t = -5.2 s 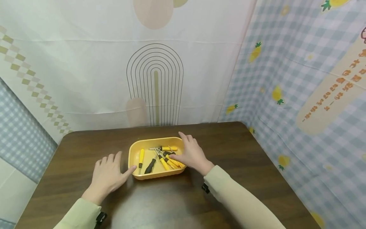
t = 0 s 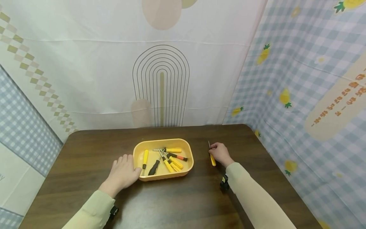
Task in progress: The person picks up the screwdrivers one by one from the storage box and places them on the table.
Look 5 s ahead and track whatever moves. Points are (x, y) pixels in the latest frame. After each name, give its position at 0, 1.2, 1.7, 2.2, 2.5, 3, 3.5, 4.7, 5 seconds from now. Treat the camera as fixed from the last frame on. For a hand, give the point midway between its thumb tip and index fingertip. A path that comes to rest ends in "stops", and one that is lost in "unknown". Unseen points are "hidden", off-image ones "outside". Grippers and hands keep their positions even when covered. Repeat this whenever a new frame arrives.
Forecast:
right hand: (211, 149) (211, 152) (208, 143) (194, 141) (183, 143) (168, 155) (165, 158) (170, 159) (169, 155)

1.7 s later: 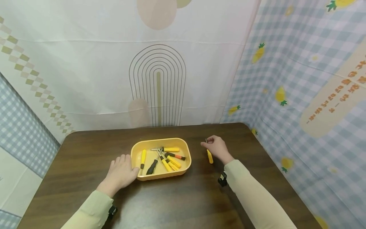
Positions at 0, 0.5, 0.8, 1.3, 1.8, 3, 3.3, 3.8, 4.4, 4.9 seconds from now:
yellow screwdriver with black collar: (164, 161) (164, 161) (164, 161) (164, 161) (164, 161) (165, 158) (168, 156) (174, 149) (191, 144) (203, 145)
right hand: (206, 142) (191, 140) (180, 142) (166, 154) (163, 157) (168, 158) (167, 154) (173, 146) (191, 140) (203, 141)

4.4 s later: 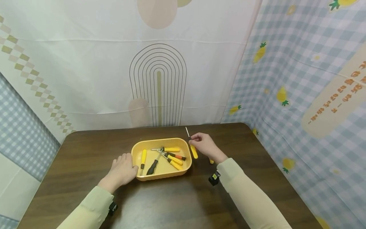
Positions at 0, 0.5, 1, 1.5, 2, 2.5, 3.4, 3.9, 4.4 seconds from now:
yellow screwdriver with black collar: (192, 144) (204, 145) (211, 148) (214, 151) stops
right hand: (191, 140) (203, 141) (211, 145) (214, 148) (215, 149) (215, 150) (215, 152) (215, 150) (208, 143)

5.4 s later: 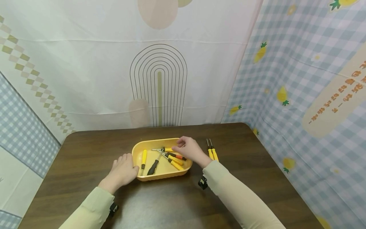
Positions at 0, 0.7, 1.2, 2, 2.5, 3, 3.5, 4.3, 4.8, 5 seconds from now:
yellow screwdriver with black collar: (170, 157) (170, 157) (169, 156) (170, 157) (172, 155) (183, 144) (204, 141) (219, 148) (219, 151) (219, 152)
right hand: (176, 146) (171, 154) (172, 155) (172, 158) (174, 156) (185, 144) (206, 139) (221, 146) (221, 151) (222, 151)

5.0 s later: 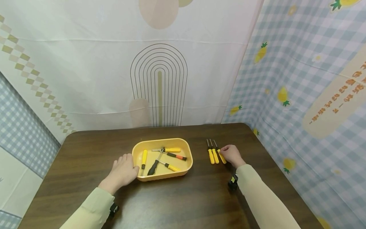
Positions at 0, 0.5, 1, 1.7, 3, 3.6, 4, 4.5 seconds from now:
right hand: (222, 152) (221, 152) (220, 151) (221, 145) (180, 140) (170, 153) (168, 162) (169, 164)

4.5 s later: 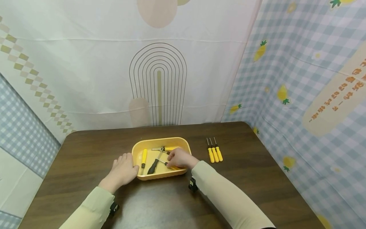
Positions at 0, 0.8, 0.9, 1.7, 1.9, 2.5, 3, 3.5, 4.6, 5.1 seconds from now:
yellow screwdriver with black collar: (169, 165) (171, 161) (171, 160) (182, 143) (192, 143) (214, 144) (222, 147) (222, 148) (222, 149) (222, 153)
right hand: (169, 163) (170, 160) (170, 159) (183, 141) (191, 139) (213, 139) (223, 142) (223, 144) (223, 145) (217, 137)

